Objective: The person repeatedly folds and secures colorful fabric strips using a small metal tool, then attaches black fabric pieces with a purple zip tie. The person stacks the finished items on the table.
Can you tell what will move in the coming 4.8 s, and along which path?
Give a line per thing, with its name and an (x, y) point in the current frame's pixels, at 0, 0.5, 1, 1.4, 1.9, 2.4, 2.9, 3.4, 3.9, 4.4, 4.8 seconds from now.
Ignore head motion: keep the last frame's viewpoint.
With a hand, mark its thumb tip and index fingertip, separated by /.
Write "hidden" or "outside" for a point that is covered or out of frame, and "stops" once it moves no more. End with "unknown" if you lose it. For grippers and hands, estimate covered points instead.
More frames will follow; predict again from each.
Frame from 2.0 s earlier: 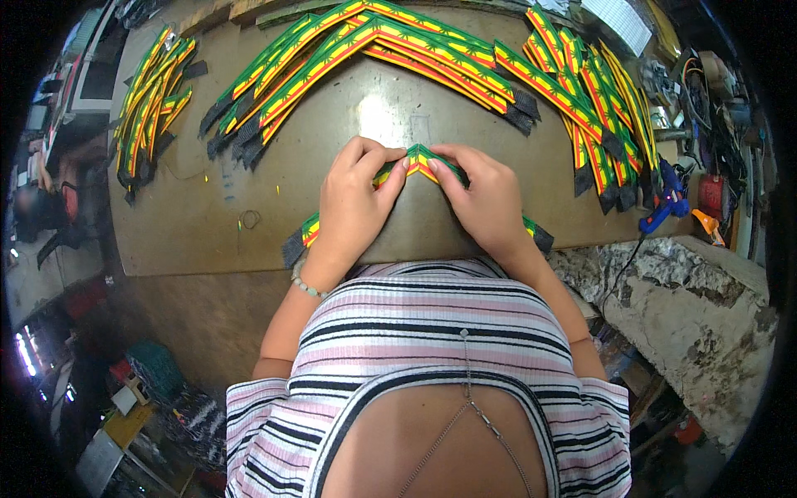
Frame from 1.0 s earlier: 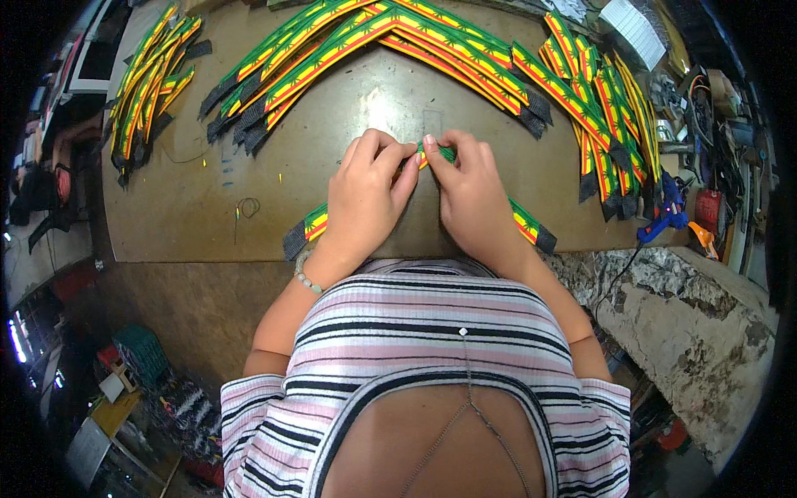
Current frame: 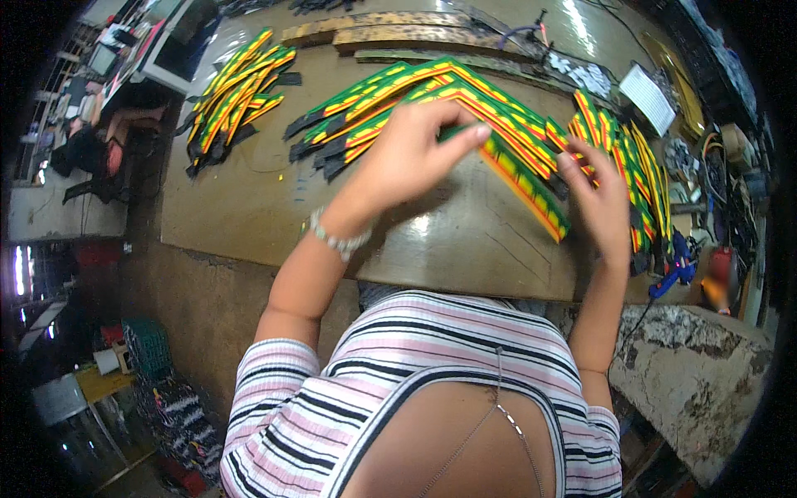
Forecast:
V-shaped green, yellow and red strap: (468, 129) (461, 99) stops
green, yellow and red fabric strip: hidden (227, 100) (231, 50) (444, 37) (502, 49) (505, 50) (505, 51) (507, 51) (470, 76) (418, 219) (419, 220)
green, yellow and red fabric strip: (588, 169) (600, 143) (617, 119) (595, 97) (577, 85) (576, 87) (575, 88) (575, 89) (603, 156) (523, 237) (528, 239)
left hand: (485, 136)/(470, 134) (240, 88)/(231, 88) (231, 50)/(223, 51) (508, 10)/(499, 24) (521, 38)/(515, 42) (520, 40)/(514, 44) (522, 41)/(514, 45) (522, 43)/(515, 44) (510, 74)/(511, 55) (465, 206)/(464, 188) (467, 209)/(468, 191)
right hand: (564, 159)/(568, 146) (579, 140)/(589, 130) (620, 67)/(611, 64) (562, 46)/(562, 59) (550, 48)/(548, 60) (550, 49)/(548, 61) (549, 49)/(548, 61) (549, 50)/(547, 62) (590, 109)/(592, 91) (495, 207)/(496, 197) (487, 210)/(491, 198)

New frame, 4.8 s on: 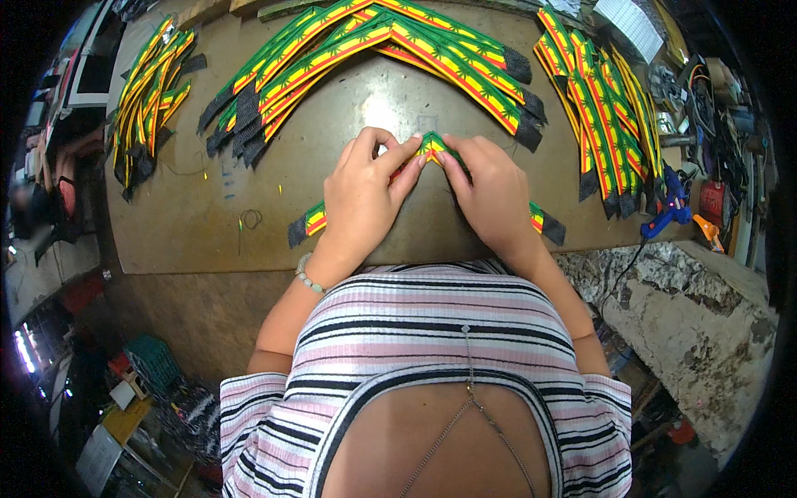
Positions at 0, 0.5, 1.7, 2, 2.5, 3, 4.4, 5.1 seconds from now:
green, yellow and red fabric strip: (364, 187) (364, 189) (366, 167) (299, 52) hidden hidden hidden hidden
green, yellow and red fabric strip: (498, 187) (500, 189) (475, 180) (455, 35) (464, 63) hidden hidden hidden
stack of V-shaped colorful straps: (382, 19) (382, 19) (382, 19) (382, 19) (382, 19) (382, 19) (297, 60) (239, 68)
short purple cord tool: outside outside outside outside outside (532, 28) (691, 151) hidden
left hand: (419, 163)/(417, 141) (420, 164)/(420, 142) (418, 153)/(408, 143) (379, 2)/outside outside (509, 34)/(515, 42) (274, 118)/(248, 68) (190, 142)/(147, 123)
right hand: (444, 161)/(447, 145) (448, 170)/(439, 136) (465, 172)/(466, 122) (481, 49)/(487, 21) (539, 137)/(538, 130) (525, 70)/(494, 60) (694, 142)/(693, 151) (698, 98)/(711, 75)

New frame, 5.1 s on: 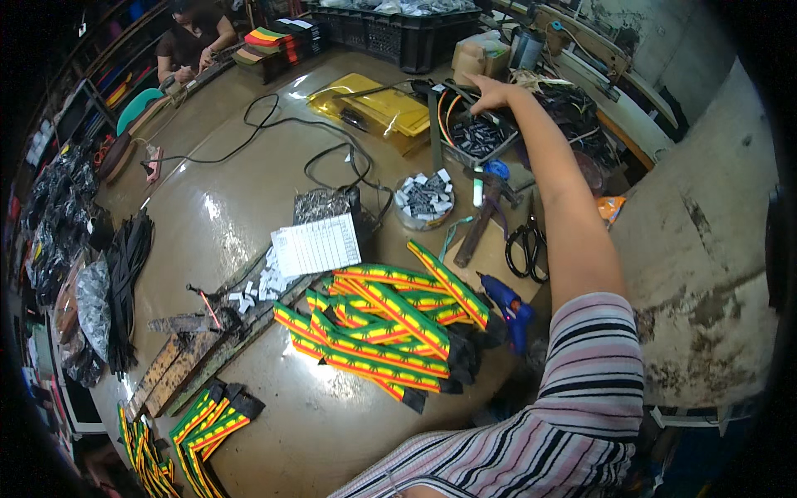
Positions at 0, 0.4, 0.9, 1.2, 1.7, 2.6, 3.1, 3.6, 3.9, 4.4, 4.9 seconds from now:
stack of V-shaped colorful straps: (187, 438) (186, 443) (190, 442) (183, 437) (191, 435) (147, 406) stops
short purple cord tool: hidden hidden hidden hidden hidden hidden hidden hidden (503, 180) (490, 130) (258, 462)
bundle of black and striped straps: (458, 110) (459, 105) (487, 40) outside outside (204, 456) (259, 427) (287, 431) (287, 431) (277, 461) (268, 473)
olive and black strap with label: hidden hidden hidden hidden outside (167, 460) (219, 471) (248, 463) (242, 469) (250, 472) (256, 466)
olive and black strap with label: hidden hidden hidden hidden hidden (200, 471) (237, 467) (269, 462) stops
left hand: (197, 496)/(167, 492) (201, 481)/(183, 474) (230, 478)/(181, 461) (212, 448)/(169, 427) (209, 443)/(184, 432) (191, 495)/(161, 440) (250, 497)/(239, 482) (257, 485)/(223, 472) (253, 491)/(232, 480) (266, 487)/(245, 485) (261, 466)/(245, 461)
right hand: (478, 113)/(466, 72) (471, 101)/(461, 86) (495, 9)/outside outside outside (230, 470)/(179, 460) (276, 463)/(236, 457) (480, 181)/(496, 181) (491, 175)/(505, 179) (476, 144)/(479, 135) (263, 452)/(267, 447)

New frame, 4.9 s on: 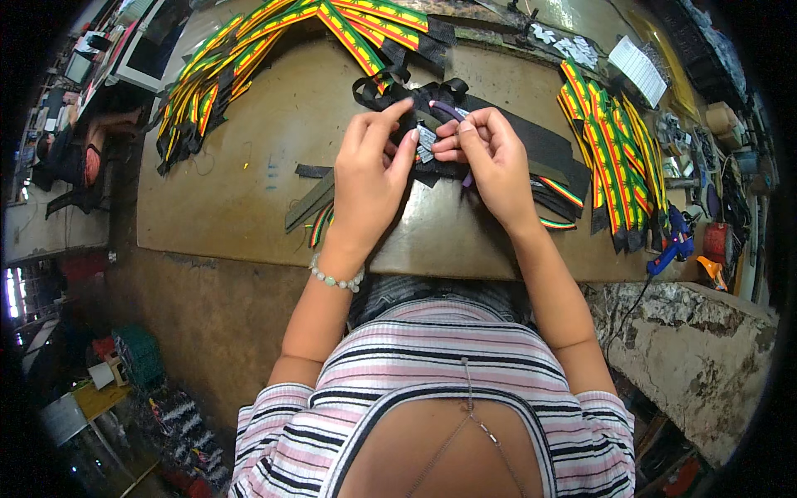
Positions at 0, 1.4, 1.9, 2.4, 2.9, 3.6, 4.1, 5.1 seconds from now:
short purple cord tool: (458, 120) (464, 118) (555, 107) (438, 120) (441, 132) (476, 120) (468, 112) (444, 132)
olive and black strap with label: (405, 134) (398, 131) (399, 78) (422, 115) (426, 122) (424, 111) (423, 114) (420, 119)
left hand: (416, 137)/(404, 117) (389, 162)/(375, 136) (389, 107)/(378, 84) (415, 129)/(408, 140) (413, 142)/(406, 144) (341, 141)/(337, 153) (399, 137)/(398, 116) (413, 124)/(409, 123)
right hand: (457, 121)/(457, 125) (465, 124)/(458, 126) (560, 124)/(562, 122) (447, 132)/(452, 131) (443, 147)/(450, 146) (469, 125)/(471, 121) (474, 122)/(471, 118) (447, 141)/(454, 143)

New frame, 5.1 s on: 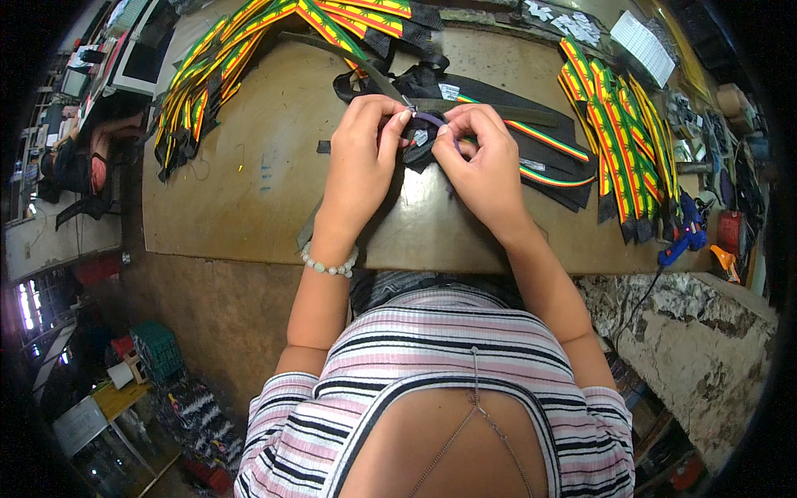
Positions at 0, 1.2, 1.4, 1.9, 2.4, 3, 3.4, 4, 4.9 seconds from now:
short purple cord tool: (435, 121) (479, 99) (483, 97) (466, 100) (469, 97) (622, 155) (435, 105) (427, 134) (446, 109)
olive and black strap with label: (408, 110) (404, 112) (276, 106) (279, 81) (243, 103) stops
olive and black strap with label: (405, 145) (405, 145) (405, 145) (405, 145) (385, 112) (408, 126) (407, 132) (404, 137) (411, 135)
left hand: (402, 115)/(398, 114) (401, 143)/(379, 134) (267, 143)/(279, 137) (280, 125)/(257, 104) (374, 131)/(369, 100) (396, 126)/(398, 117) (405, 131)/(396, 127) (386, 138)/(385, 139) (384, 136)/(353, 134)
right hand: (438, 131)/(447, 132) (480, 104)/(471, 108) (485, 102)/(474, 104) (467, 108)/(461, 105) (471, 103)/(468, 99) (642, 132)/(621, 112) (439, 120)/(438, 113) (422, 146)/(434, 140) (445, 117)/(439, 118)

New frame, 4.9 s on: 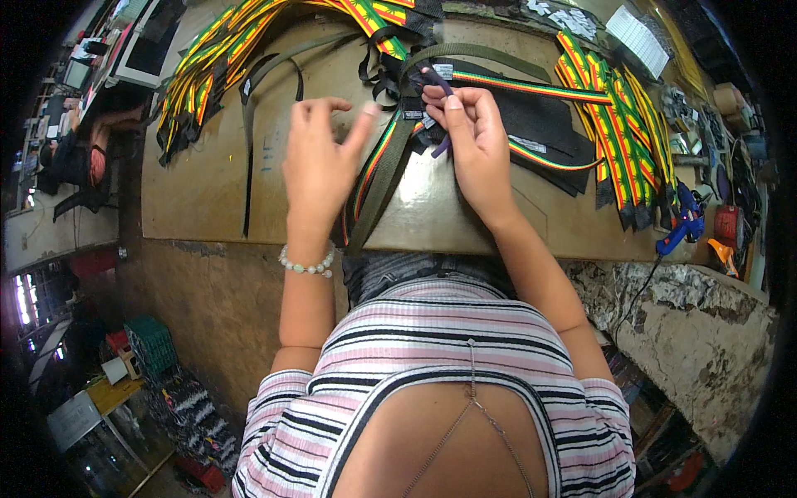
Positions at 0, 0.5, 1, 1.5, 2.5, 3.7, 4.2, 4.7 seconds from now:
short purple cord tool: (446, 92) (491, 94) (481, 102) (454, 121) (451, 123) (513, 85) (463, 109) (455, 106)
olive and black strap with label: (412, 116) (430, 126) (449, 112) (433, 117) (433, 119) (235, 107) stops
left hand: (385, 118)/(355, 117) (419, 142)/(420, 114) (451, 118)/(441, 108) (425, 108)/(412, 106) (421, 107)/(410, 106) (257, 100)/(235, 97) (419, 110)/(413, 106) (420, 107)/(412, 103)
right hand: (446, 99)/(440, 100) (485, 106)/(482, 105) (481, 111)/(477, 109) (458, 131)/(464, 131) (456, 129)/(464, 130) (512, 85)/(501, 87) (464, 116)/(471, 104) (460, 117)/(466, 107)

